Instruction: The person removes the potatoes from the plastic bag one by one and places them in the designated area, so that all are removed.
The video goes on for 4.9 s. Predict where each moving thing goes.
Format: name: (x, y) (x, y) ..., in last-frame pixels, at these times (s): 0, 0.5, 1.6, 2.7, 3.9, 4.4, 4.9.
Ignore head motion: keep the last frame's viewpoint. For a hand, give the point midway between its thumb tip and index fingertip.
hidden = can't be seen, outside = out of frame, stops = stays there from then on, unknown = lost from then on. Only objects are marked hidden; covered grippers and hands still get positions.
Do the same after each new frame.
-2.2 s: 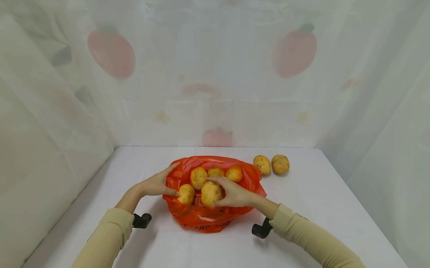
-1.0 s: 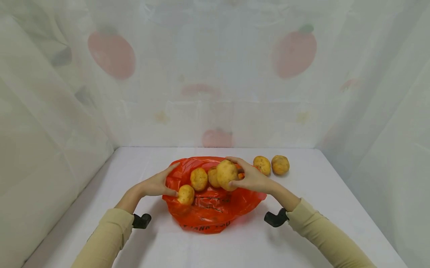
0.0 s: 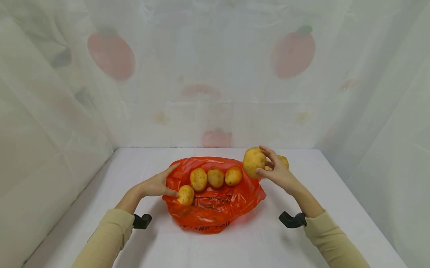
large round yellow potato: (255, 163) (267, 165) (288, 168) (299, 167) stops
right hand: (253, 159) (267, 161) (288, 164) (299, 162) stops

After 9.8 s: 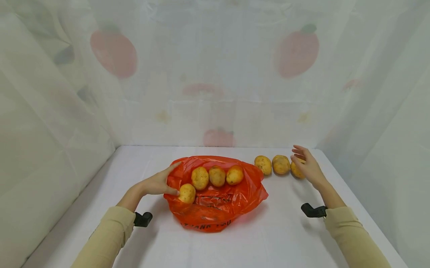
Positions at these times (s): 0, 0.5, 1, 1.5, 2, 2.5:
right hand: (289, 151) (280, 151) (266, 152) (252, 154) (239, 155) (228, 156)

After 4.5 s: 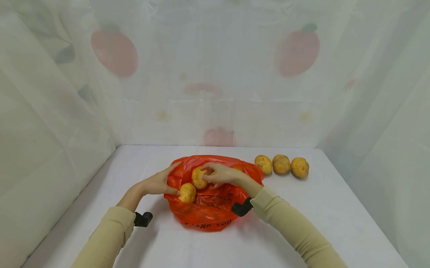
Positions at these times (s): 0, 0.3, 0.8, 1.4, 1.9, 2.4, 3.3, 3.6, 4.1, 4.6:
oblong yellow potato: (187, 193) (187, 193) (187, 193) (187, 193) (187, 193) (186, 194) (187, 194) (190, 194) (196, 192) (202, 187)
right hand: (196, 175) (192, 179) (188, 185) (186, 187) (184, 190) (182, 189) (182, 191) (185, 188) (191, 185) (195, 180)

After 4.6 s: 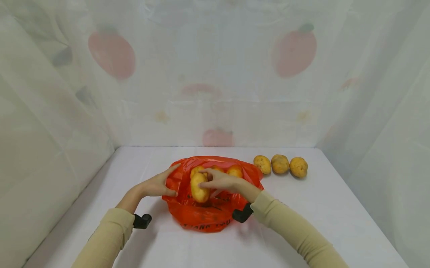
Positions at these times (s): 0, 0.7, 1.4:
oblong yellow potato: (200, 188) (208, 181) (218, 175)
right hand: (194, 180) (201, 174) (212, 168)

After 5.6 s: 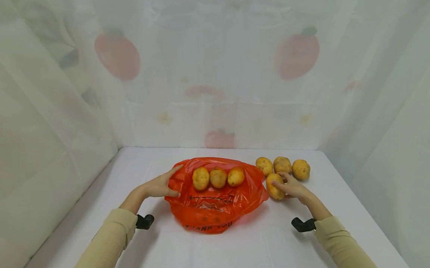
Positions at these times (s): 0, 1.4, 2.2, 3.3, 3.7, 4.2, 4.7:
right hand: (271, 179) (268, 179) (269, 177) (264, 163) (255, 160) (242, 157) (232, 158)

